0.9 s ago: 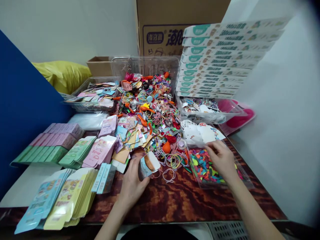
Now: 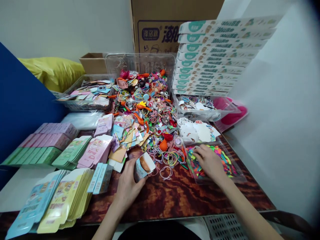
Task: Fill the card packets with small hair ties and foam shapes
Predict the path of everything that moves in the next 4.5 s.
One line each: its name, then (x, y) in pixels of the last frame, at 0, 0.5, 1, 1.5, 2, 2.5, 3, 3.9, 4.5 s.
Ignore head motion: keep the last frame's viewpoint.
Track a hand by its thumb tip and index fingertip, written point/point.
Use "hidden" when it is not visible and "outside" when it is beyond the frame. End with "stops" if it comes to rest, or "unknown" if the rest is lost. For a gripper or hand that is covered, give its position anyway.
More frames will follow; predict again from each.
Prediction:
light blue card packet: (143, 167) (146, 167) (145, 168) (151, 170) (144, 165) (151, 170) (150, 181) (150, 186) (150, 180)
left hand: (144, 174)/(140, 158) (145, 174)/(141, 158) (145, 175)/(140, 159) (150, 177)/(149, 160) (145, 173)/(140, 157) (148, 174)/(142, 158) (148, 179)/(142, 167) (148, 182)/(145, 165) (146, 175)/(147, 161)
right hand: (194, 152)/(194, 156) (196, 156)/(196, 159) (196, 154)/(199, 156) (155, 163)/(153, 168) (149, 163)/(147, 164) (156, 160)/(156, 155) (153, 168)/(151, 167) (151, 169)/(154, 172) (154, 174)/(150, 164)

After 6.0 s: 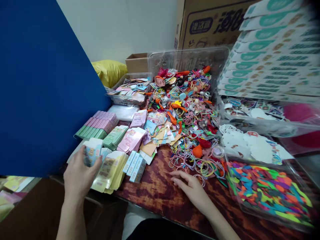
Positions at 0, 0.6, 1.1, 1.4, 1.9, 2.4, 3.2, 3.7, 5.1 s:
light blue card packet: (92, 152) (169, 167) (161, 160) (172, 148) (168, 173) (180, 174) (181, 186) (178, 192) (177, 192)
light blue card packet: hidden hidden (165, 173) (156, 167) stops
left hand: (104, 154)/(90, 142) (169, 175)/(163, 155) (162, 164)/(155, 148) (169, 159)/(164, 141) (176, 174)/(179, 168) (175, 168)/(173, 161) (175, 180)/(174, 163) (174, 184)/(173, 165) (174, 180)/(177, 168)
right hand: (173, 177)/(168, 175) (176, 164)/(171, 160) (175, 158)/(174, 150) (170, 157)/(169, 156) (178, 165)/(172, 158) (188, 161)/(187, 161) (185, 171)/(185, 170) (185, 174)/(181, 175) (184, 176)/(180, 172)

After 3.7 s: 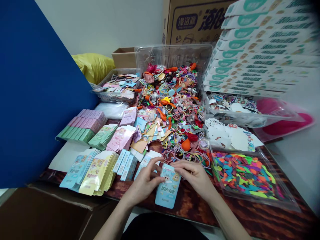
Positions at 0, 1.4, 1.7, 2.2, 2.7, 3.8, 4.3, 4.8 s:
light blue card packet: (168, 186) (167, 186) (160, 162) stops
small white printed card: hidden hidden hidden (162, 132) (176, 155) hidden hidden hidden
left hand: (164, 178)/(163, 160) (164, 174)/(167, 163) (165, 172)/(155, 148) (163, 168)/(157, 151) (159, 169)/(156, 153) (161, 171)/(158, 155) (156, 171)/(155, 157) (156, 169)/(155, 156)
right hand: (175, 168)/(170, 169) (173, 170)/(169, 166) (168, 156)/(166, 152) (167, 129)/(167, 126) (184, 156)/(180, 145) (172, 126)/(171, 127) (184, 127)/(184, 129) (184, 122)/(186, 125)

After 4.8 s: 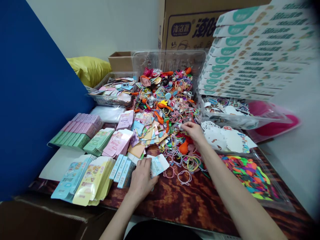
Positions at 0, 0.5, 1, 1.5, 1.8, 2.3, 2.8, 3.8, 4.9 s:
light blue card packet: (158, 165) (158, 165) (158, 165) (158, 165) (158, 165) (159, 164) (160, 167) (164, 166) (164, 167)
pale hair tie with charm: (181, 127) (195, 124) (201, 133) (188, 129) hidden hidden hidden hidden hidden
hair tie with red charm: hidden hidden hidden hidden (179, 137) (190, 137) hidden hidden hidden
left hand: (154, 174)/(153, 161) (154, 174)/(153, 160) (154, 173)/(152, 160) (154, 174)/(152, 160) (155, 174)/(152, 160) (156, 174)/(153, 159) (159, 174)/(157, 160) (161, 175)/(158, 160) (162, 175)/(158, 161)
right hand: (181, 125)/(183, 128) (195, 120)/(194, 124) (199, 124)/(202, 131) (185, 128)/(186, 130) (178, 136)/(181, 137) (187, 131)/(188, 133) (163, 156)/(164, 161) (223, 143)/(221, 146) (224, 146)/(230, 142)

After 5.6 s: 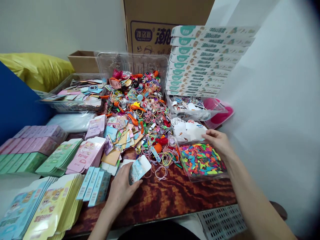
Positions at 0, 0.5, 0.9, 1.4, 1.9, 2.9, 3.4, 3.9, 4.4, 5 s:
light blue card packet: (139, 169) (139, 169) (140, 169) (142, 170) (146, 171) (149, 170) (155, 170) (145, 171) (140, 166) (148, 179)
white die-cut sticker: (208, 137) (187, 158) (200, 153) (197, 155) (202, 152) (177, 162) (177, 166) (152, 168) hidden hidden
green and orange foam shapes: hidden hidden (192, 146) (189, 149) (194, 147) (168, 154) (167, 160) hidden hidden hidden
left hand: (138, 178)/(134, 164) (138, 178)/(134, 163) (139, 179)/(135, 163) (141, 181)/(137, 163) (144, 182)/(141, 163) (146, 183)/(142, 165) (153, 183)/(149, 165) (147, 181)/(143, 163) (145, 174)/(135, 162) (145, 178)/(143, 166)
right hand: (200, 135)/(202, 137) (184, 155)/(186, 155) (194, 147)/(196, 149) (192, 149)/(195, 150) (197, 147)/(203, 150) (170, 154)/(172, 154) (169, 159)/(172, 161) (151, 165)/(147, 162) (147, 167)/(147, 162) (152, 164)/(149, 159)

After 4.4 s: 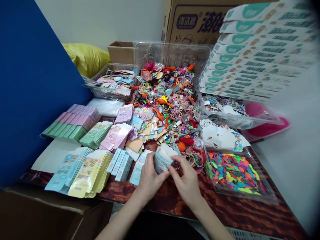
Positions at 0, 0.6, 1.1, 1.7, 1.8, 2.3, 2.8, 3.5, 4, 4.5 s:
light blue card packet: (164, 159) (171, 173) (170, 175) (168, 178) (168, 178) (164, 181) (164, 182) (140, 174) (129, 160) (129, 163)
left hand: (167, 168)/(158, 154) (168, 171)/(166, 160) (165, 174)/(161, 154) (163, 175)/(161, 156) (162, 175)/(161, 156) (161, 173)/(164, 159) (159, 172)/(159, 158) (134, 172)/(139, 160) (129, 166)/(134, 159) (128, 168)/(136, 153)
right hand: (173, 162)/(172, 157) (179, 160)/(175, 154) (171, 160)/(172, 162) (171, 165)/(168, 168) (172, 167)/(166, 167) (167, 166)/(164, 167) (167, 167)/(164, 166) (144, 172)/(141, 161) (148, 173)/(142, 171) (148, 173)/(145, 157)

